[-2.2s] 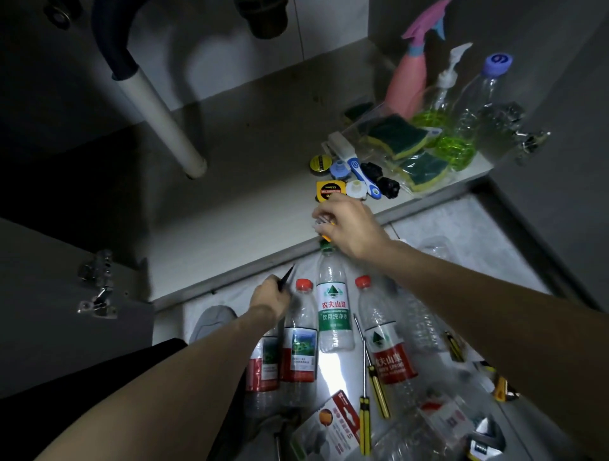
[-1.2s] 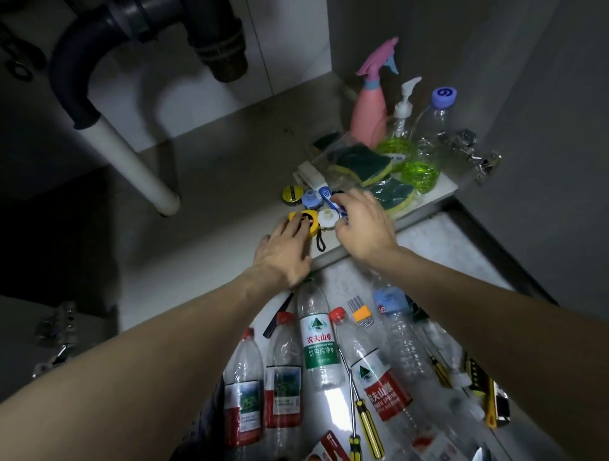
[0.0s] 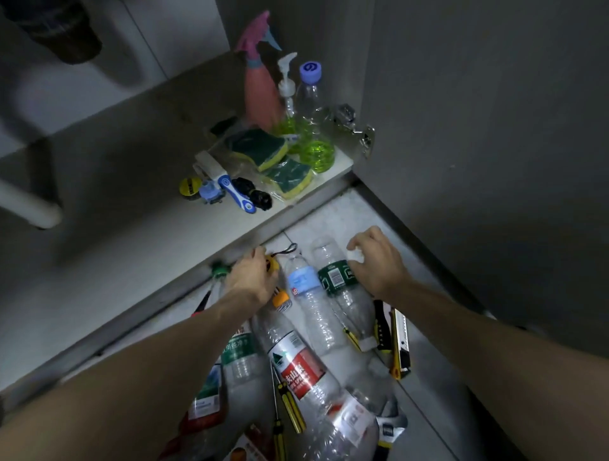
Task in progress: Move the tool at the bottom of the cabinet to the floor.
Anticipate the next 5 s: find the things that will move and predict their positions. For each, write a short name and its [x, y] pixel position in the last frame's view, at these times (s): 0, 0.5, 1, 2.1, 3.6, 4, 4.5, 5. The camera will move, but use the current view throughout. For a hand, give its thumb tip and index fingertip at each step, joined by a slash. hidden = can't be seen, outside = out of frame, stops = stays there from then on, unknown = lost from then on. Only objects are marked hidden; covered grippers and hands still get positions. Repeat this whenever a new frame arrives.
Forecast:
yellow tape measure: [271, 264] [261, 276] stops
round yellow and black tape roll: [190, 186] [190, 186] [189, 191] [281, 401] outside hidden hidden hidden
small blue tape roll: [210, 192] [210, 192] [207, 190] [434, 377] outside stops
small black plastic tool: [252, 193] [252, 193] [252, 193] [252, 193] [252, 193] [247, 190] [284, 241] [375, 275]
blue and white scrub brush: [224, 181] [224, 181] [224, 181] [224, 181] [224, 181] [224, 181] [229, 182] [225, 203]
left hand: [277, 267]/[265, 255] [234, 240]/[231, 239] [190, 207]/[194, 189] [302, 404]/[293, 372] [197, 349]/[193, 352] [195, 225]/[196, 228] [248, 189]/[230, 194] [229, 232]/[230, 237]
right hand: [353, 261]/[350, 249] [316, 221]/[304, 225] [209, 195]/[210, 174] [423, 390]/[442, 388] [278, 277]/[284, 285] [255, 207]/[253, 197] [282, 253]/[288, 240] [375, 289]/[371, 282]

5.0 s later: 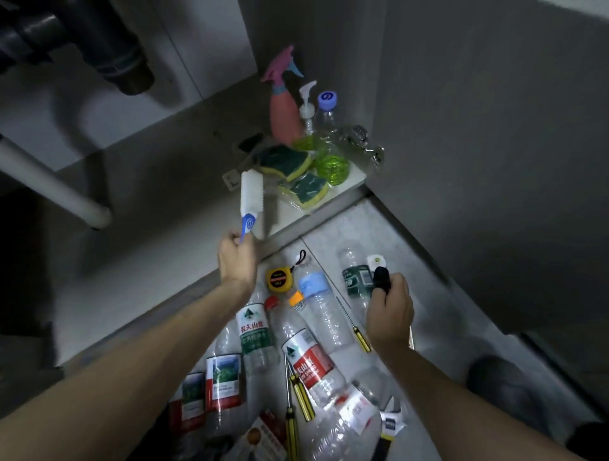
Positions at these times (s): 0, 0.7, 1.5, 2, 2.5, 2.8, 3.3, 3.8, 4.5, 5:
small black plastic tool: [382, 279] [430, 335] [433, 354] stops
blue and white scrub brush: [249, 211] [342, 369] [336, 390] stops
green and yellow sponge in clear bag: [283, 162] [283, 162] [283, 162] [291, 164] [260, 176] [263, 250] [286, 335] [282, 407] hidden hidden
green and yellow sponge in clear bag: [308, 189] [308, 189] [308, 189] [302, 189] [292, 192] [340, 222] [371, 254] [378, 265] stops
dark green and yellow sponge in clear bag: [251, 144] [251, 144] [251, 144] [251, 144] [251, 144] [251, 144] [251, 144] [251, 144] [253, 151] [260, 173]
purple-capped bottle of green liquid: [330, 140] [330, 140] [330, 140] [330, 140] [330, 140] [330, 140] [330, 140] [330, 140] [329, 127] [334, 185]
left hand: [252, 237]/[253, 241] [347, 394]/[341, 391] [264, 285]/[260, 284] [295, 172]/[284, 162] [265, 191]/[252, 183] [267, 276]/[258, 264] [292, 368]/[280, 352] [274, 398]/[267, 397] [276, 170]/[266, 145] [269, 197]/[260, 195]
right hand: [380, 292]/[378, 285] [434, 361]/[445, 354] [334, 243]/[331, 225] [298, 198]/[302, 183] [302, 203]/[302, 201] [346, 243]/[347, 242] [371, 272]/[374, 273] [321, 256]/[316, 252] [310, 141]/[352, 104] [316, 173]/[343, 164]

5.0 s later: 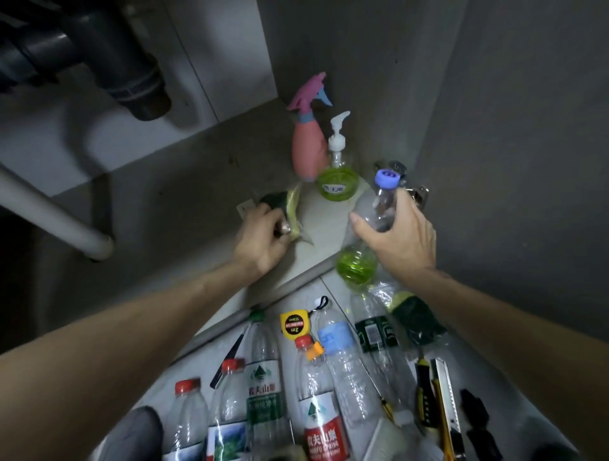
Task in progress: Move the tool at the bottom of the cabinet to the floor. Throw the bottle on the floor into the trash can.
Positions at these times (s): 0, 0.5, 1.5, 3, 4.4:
dark green and yellow sponge in clear bag: [283, 208] [312, 359] hidden [287, 380] [287, 380]
purple-capped bottle of green liquid: [369, 228] [381, 270] stops
pink spray bottle: [308, 143] [308, 143] [317, 140] outside outside
green soap pump bottle: [337, 177] [337, 177] [347, 173] [97, 438] [117, 451]
red-capped bottle with picture label: [186, 430] [186, 430] [186, 430] [186, 430] [192, 452]
left hand: [291, 235]/[281, 233] [313, 405]/[313, 377] [317, 101]/[311, 84] [14, 453]/[3, 460] outside
right hand: [352, 215]/[381, 205] [368, 257]/[391, 236] [351, 153]/[358, 150] [70, 398]/[87, 393] outside

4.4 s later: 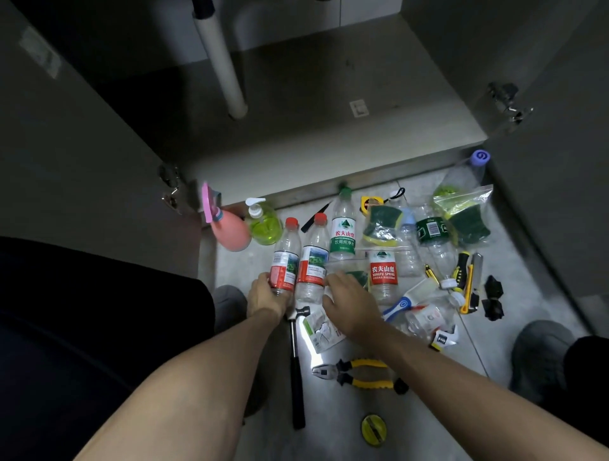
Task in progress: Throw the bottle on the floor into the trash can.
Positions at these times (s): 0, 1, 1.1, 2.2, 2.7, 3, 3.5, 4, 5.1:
red-capped bottle with picture label: [285, 263] [278, 264] [267, 266] [310, 220] [390, 68] [477, 56] outside outside hidden
red-capped bottle with picture label: [313, 259] [314, 257] [314, 255] [367, 241] [516, 115] outside outside hidden hidden
left hand: [289, 293]/[275, 277] [300, 293]/[283, 287] [292, 297]/[269, 289] [324, 241]/[299, 241] [414, 77]/[372, 82] [507, 55]/[453, 70] outside unknown
right hand: [325, 294]/[326, 285] [309, 280]/[315, 259] [300, 278]/[313, 250] [384, 223]/[403, 223] [559, 55]/[591, 69] outside outside unknown

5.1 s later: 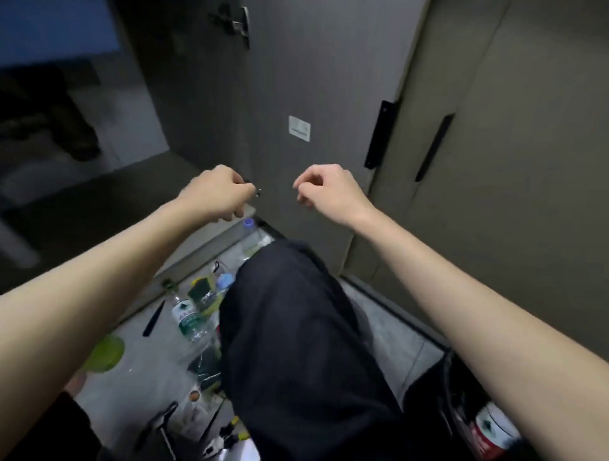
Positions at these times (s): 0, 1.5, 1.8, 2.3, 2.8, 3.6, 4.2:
green-capped water bottle: [187, 317] [187, 311] [166, 311] [140, 249] [156, 169] [477, 331] [491, 389]
red-capped bottle with red label: hidden [221, 322] [216, 310] [189, 241] [223, 188] [577, 375] [555, 446]
left hand: [248, 191]/[245, 207] [200, 318]/[182, 327] [180, 314]/[162, 326] [156, 261]/[137, 266] [160, 171]/[148, 170] [473, 344]/[450, 301] [454, 331]/[448, 327]
right hand: [305, 190]/[294, 194] [221, 341]/[239, 323] [220, 322]/[237, 297] [177, 211]/[195, 191] [196, 155]/[212, 122] [558, 323]/[593, 301] [527, 350]/[518, 338]

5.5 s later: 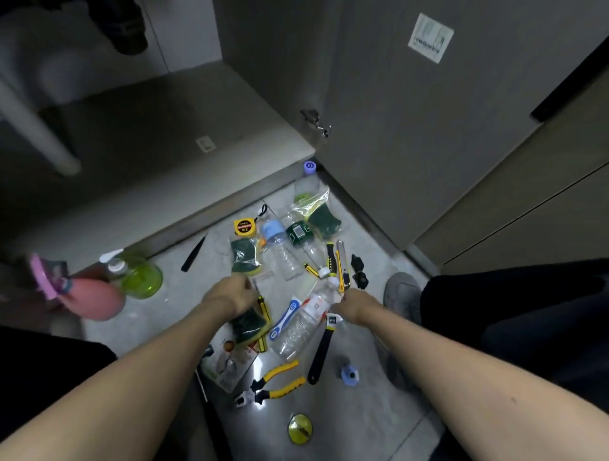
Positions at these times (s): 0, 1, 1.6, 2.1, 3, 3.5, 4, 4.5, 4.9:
clear bottle with blue label: [281, 248] [280, 245] [239, 214] [205, 92] [576, 330] outside outside hidden hidden
clear bottle with white and orange label: [304, 322] [302, 318] [305, 249] [312, 67] outside outside outside hidden hidden
left hand: [254, 290]/[248, 292] [298, 258]/[280, 262] [250, 221]/[244, 227] [226, 104]/[225, 115] [565, 381]/[541, 308] outside outside [336, 155]/[327, 162] [222, 206]/[213, 215]
right hand: [331, 309]/[343, 310] [298, 310]/[309, 320] [292, 249]/[314, 255] [294, 53]/[324, 76] [585, 368]/[597, 340] outside outside [397, 164]/[388, 167] [280, 147]/[293, 152]

